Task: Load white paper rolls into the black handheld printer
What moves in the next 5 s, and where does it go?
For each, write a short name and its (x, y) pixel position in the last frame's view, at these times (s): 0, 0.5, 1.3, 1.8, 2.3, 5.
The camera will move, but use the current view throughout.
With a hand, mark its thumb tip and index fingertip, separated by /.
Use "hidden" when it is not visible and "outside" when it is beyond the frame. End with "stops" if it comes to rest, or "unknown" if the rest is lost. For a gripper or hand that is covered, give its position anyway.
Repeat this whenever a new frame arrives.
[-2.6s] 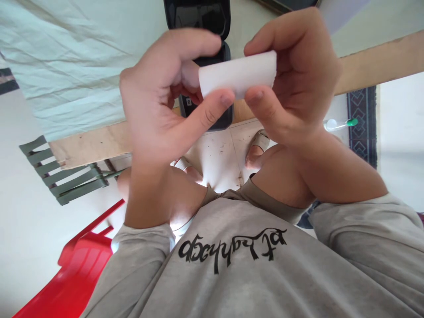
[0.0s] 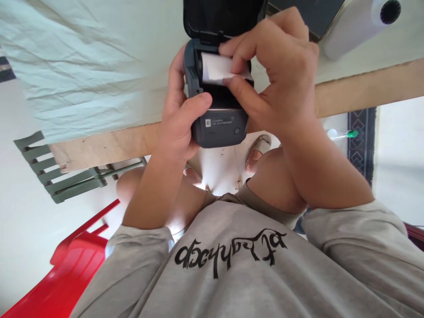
black handheld printer: (217, 95) (210, 91) (217, 86) (219, 93) (227, 94) (228, 96)
thick white paper roll with narrow core: (222, 68) (212, 96) (226, 123) (225, 135) (229, 134) (229, 130)
left hand: (211, 95)/(202, 52) (186, 82)/(194, 54) (208, 141)/(183, 46) (207, 117)/(192, 55) (225, 133)/(221, 68) (191, 88)/(197, 91)
right hand: (232, 87)/(236, 71) (226, 126)/(227, 117) (301, 11)/outside (234, 103)/(231, 38) (239, 104)/(242, 41) (248, 89)/(247, 44)

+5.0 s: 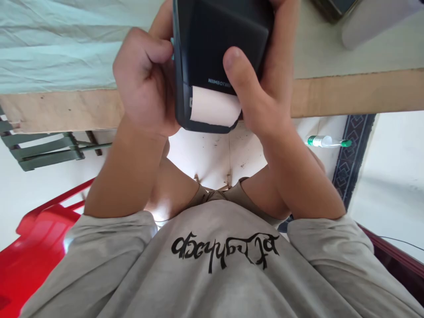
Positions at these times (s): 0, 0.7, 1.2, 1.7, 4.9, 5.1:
black handheld printer: (217, 62) (212, 58) (213, 59) (213, 60) (214, 74) (210, 75)
thick white paper roll with narrow core: (215, 107) (211, 98) (214, 83) (219, 65) (270, 40) (270, 40)
thin white paper roll with wide core: (376, 21) (376, 21) (376, 21) hidden (355, 48) (363, 57)
left hand: (170, 40)/(175, 43) (167, 20)/(191, 40) unknown
right hand: (239, 46)/outside (237, 55)/outside unknown

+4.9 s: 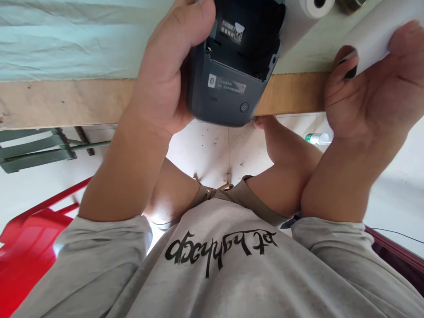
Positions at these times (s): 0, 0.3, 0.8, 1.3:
black handheld printer: (233, 60) (233, 60) (235, 46) (232, 41)
thin white paper roll with wide core: (383, 35) (387, 46) (324, 34) (262, 22)
left hand: (202, 0)/outside outside outside (213, 4)/outside
right hand: (402, 29)/(407, 28) (407, 25)/(409, 5) unknown

